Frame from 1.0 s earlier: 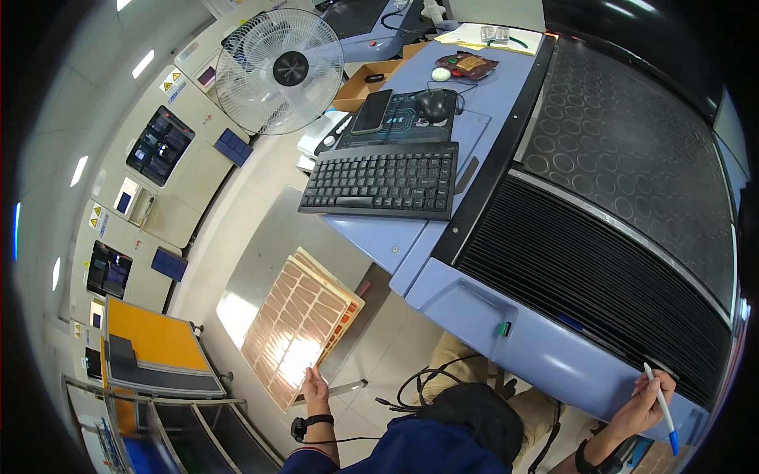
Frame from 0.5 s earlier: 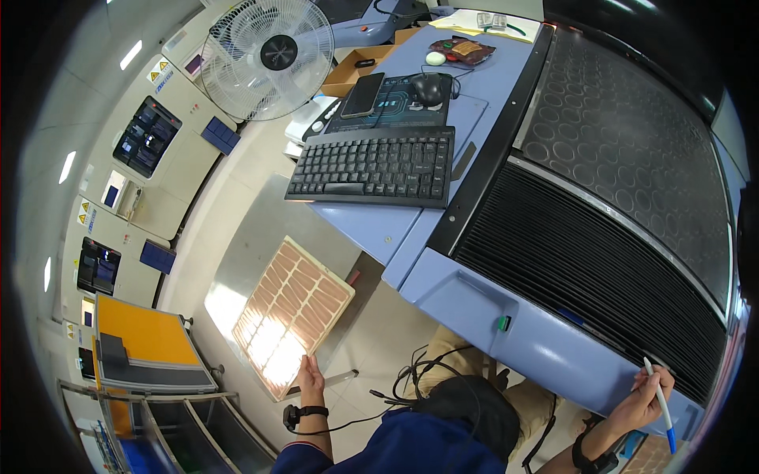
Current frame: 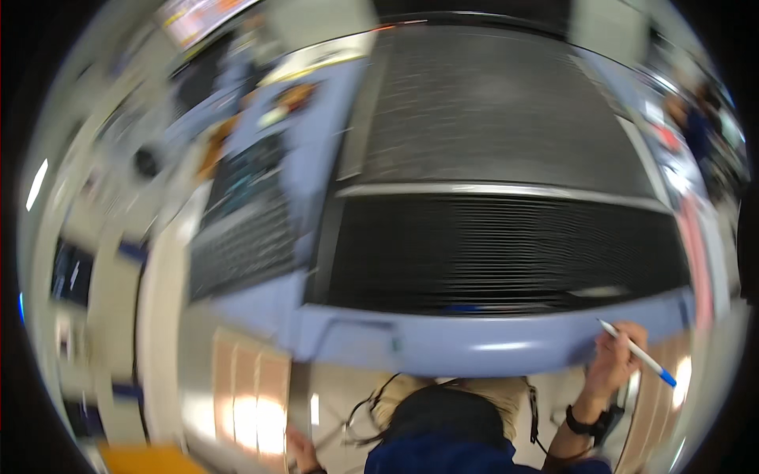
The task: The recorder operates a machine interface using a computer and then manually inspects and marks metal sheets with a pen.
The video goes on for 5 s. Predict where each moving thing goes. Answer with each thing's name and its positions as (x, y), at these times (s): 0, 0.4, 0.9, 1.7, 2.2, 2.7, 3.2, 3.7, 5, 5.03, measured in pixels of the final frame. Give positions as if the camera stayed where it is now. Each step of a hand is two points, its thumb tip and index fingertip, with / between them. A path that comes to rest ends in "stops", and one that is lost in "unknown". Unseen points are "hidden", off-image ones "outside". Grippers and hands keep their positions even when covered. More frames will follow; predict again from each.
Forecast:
white pen with blue cap: (638, 353) (650, 413) (650, 460) hidden (688, 295) (497, 293) (483, 311) (510, 250) (484, 222) (486, 222)
copper patterned sheet: (656, 397) (671, 387) (695, 416) hidden (716, 211) (563, 185) (546, 193) (520, 147) (496, 116) (496, 115)
left hand: (296, 432)/(289, 426) (248, 367)/(246, 362) unknown
right hand: (621, 335)/(618, 329) (655, 407)/(662, 405) (661, 455)/(669, 450) unknown

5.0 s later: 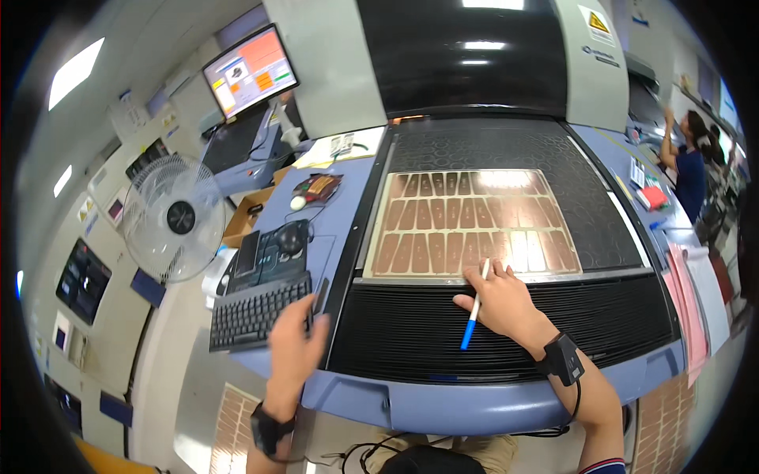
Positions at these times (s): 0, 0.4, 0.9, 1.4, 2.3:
white pen with blue cap: (476, 305) (488, 299) (560, 419) (520, 370) (463, 302)
copper patterned sheet: (471, 220) (465, 219) (479, 324) (481, 299) (465, 222)
left hand: (320, 318)/(310, 296) (380, 260)/(369, 249) (358, 247)/(383, 245) (323, 265)/(340, 256) (260, 343)/(258, 331)
right hand: (456, 301)/(471, 274) (470, 297)/(478, 273) (557, 371)/(561, 366) (576, 336)/(576, 334) (442, 302)/(456, 272)

